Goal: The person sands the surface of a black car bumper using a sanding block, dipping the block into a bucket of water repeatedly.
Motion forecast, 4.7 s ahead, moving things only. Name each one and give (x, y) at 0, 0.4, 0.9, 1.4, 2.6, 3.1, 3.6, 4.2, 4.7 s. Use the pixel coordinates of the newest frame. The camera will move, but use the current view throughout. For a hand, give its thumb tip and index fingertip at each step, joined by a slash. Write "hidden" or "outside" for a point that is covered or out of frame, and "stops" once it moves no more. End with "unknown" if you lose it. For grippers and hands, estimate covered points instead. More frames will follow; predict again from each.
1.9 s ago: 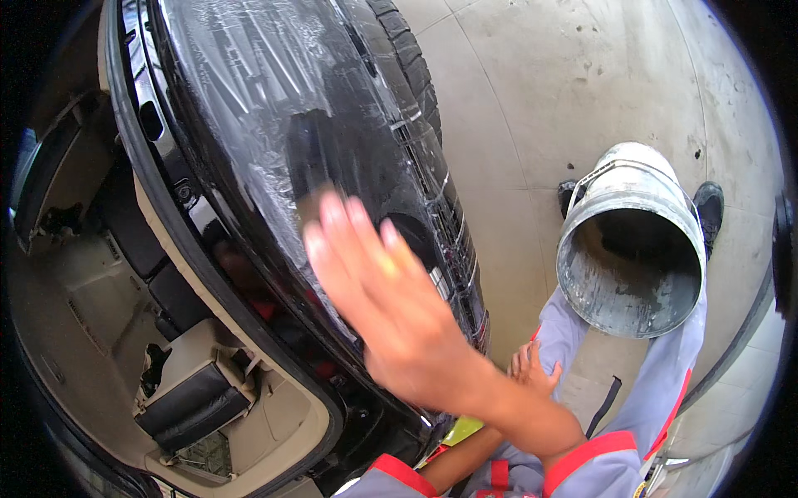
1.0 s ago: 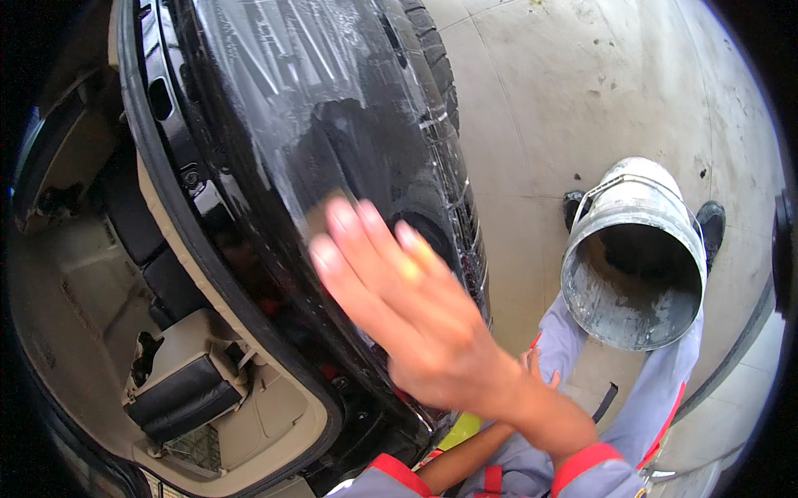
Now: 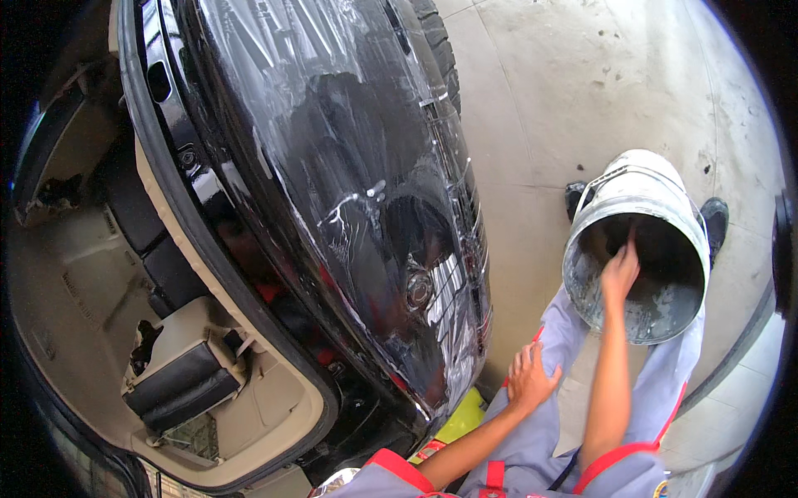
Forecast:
brown sanding block: (325, 165) (326, 154) (341, 189) (327, 187) (301, 135) (411, 239) (378, 161) (430, 268) (394, 157)
right hand: (621, 249)/(630, 231) (413, 271)/(361, 214) (393, 277)/(333, 206) (372, 270)/(320, 195) (404, 239)/(345, 194) (439, 274)/(397, 237) (432, 238)/(388, 191) (447, 299)/(416, 261) (434, 245)/(403, 184)

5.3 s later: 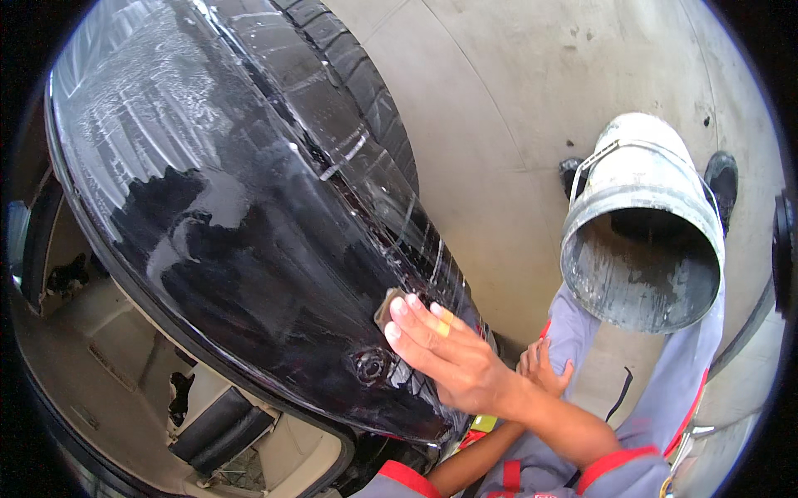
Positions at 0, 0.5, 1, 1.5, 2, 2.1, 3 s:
brown sanding block: (391, 310) (340, 255) (340, 266) (437, 361) (362, 274) (327, 247) (323, 297)
right hand: (410, 333)/(366, 297) (399, 328)/(354, 286) (403, 340)/(357, 299) (444, 371)/(414, 346) (410, 337)/(371, 300) (395, 329)/(349, 293) (389, 335)/(335, 309)

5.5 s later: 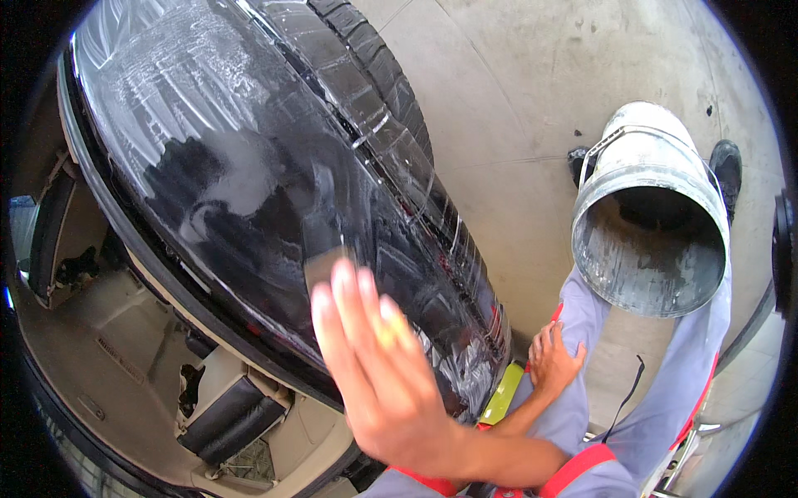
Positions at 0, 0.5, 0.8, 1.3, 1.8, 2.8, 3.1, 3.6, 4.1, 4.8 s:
brown sanding block: (328, 273) (294, 219) (259, 213) (411, 274) (429, 295) (410, 376) (402, 372) (417, 319) (428, 375) (395, 382)
right hand: (345, 353)/(334, 284) (333, 354)/(314, 281) (330, 342)/(293, 264) (431, 295)/(387, 275) (457, 350)/(426, 324) (451, 395)/(422, 381) (448, 390)/(421, 376) (445, 378)/(420, 352) (437, 384)/(416, 356) (435, 404)/(403, 388)

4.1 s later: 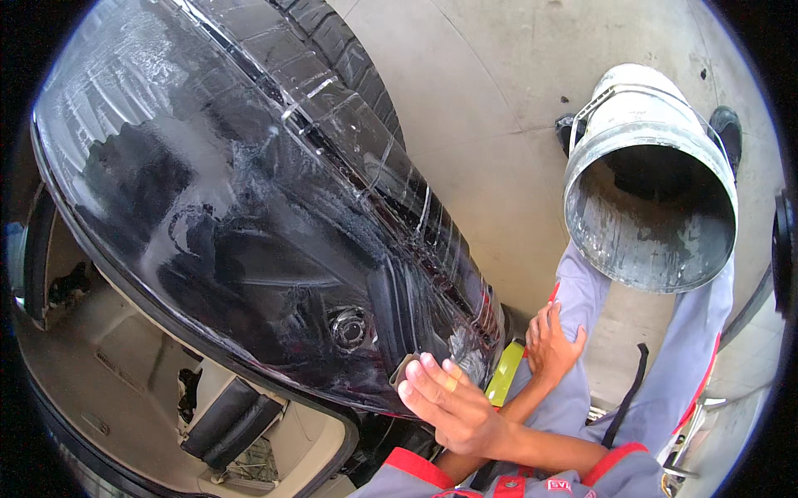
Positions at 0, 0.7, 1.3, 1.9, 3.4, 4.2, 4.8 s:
brown sanding block: (407, 372) (373, 380) (416, 383) (416, 376) (425, 326) (463, 354) (468, 351)
right hand: (419, 381)/(390, 352) (419, 402)/(382, 386) (426, 396)/(398, 386) (433, 392)/(406, 372) (463, 364)/(437, 350) (469, 359)/(447, 343) (488, 359)/(464, 345)

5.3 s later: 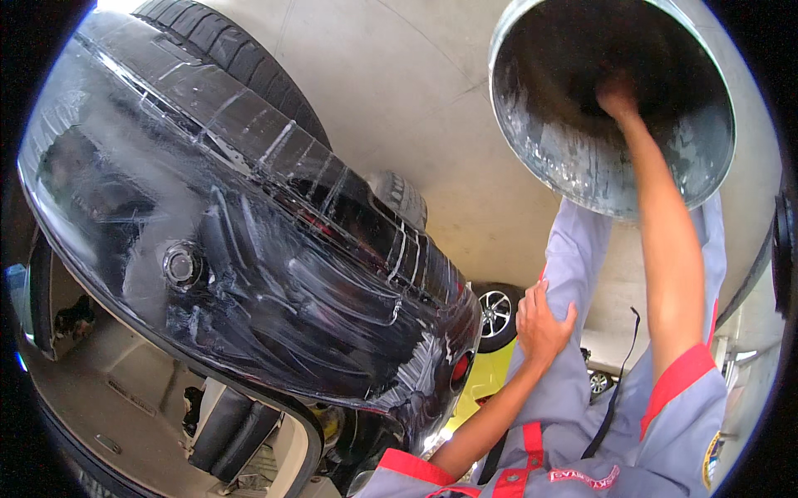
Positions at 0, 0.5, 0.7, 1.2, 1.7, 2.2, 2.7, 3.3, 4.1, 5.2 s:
brown sanding block: (352, 303) (303, 285) (342, 303) (346, 292) (369, 302) (340, 293) (375, 315) (291, 249) (405, 331) (417, 330)
right hand: (603, 82)/(600, 58) (371, 337)/(324, 306) (386, 342)/(343, 314) (398, 331)/(355, 307) (409, 334)/(367, 313) (392, 339)/(355, 311) (394, 333)/(351, 311) (369, 310)/(318, 284) (425, 340)/(380, 326) (437, 347)/(403, 333)

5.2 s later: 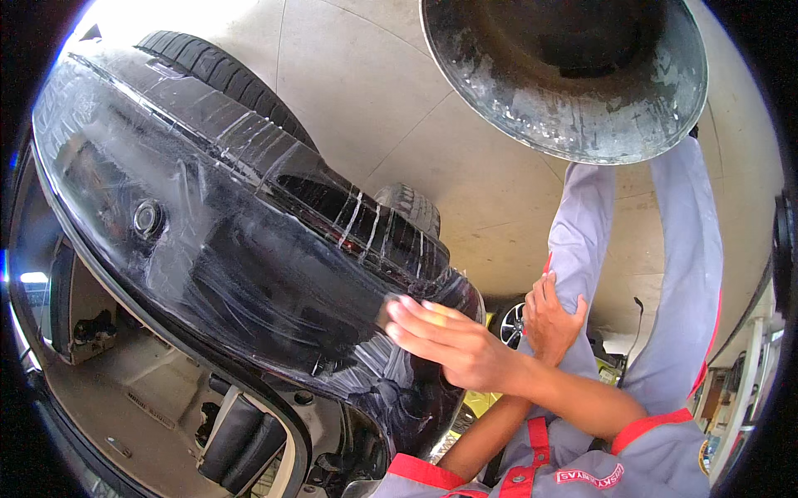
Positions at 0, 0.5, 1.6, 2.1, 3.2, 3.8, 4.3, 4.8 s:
brown sanding block: (390, 312) (335, 283) (430, 330) (345, 306) (271, 226) (302, 254) (247, 220) (244, 216)
right hand: (417, 334)/(371, 314) (407, 337)/(364, 313) (442, 344)/(407, 328) (408, 356)/(372, 329) (352, 289)/(301, 259) (360, 292)/(298, 265) (322, 264)/(260, 236) (303, 249)/(232, 220)

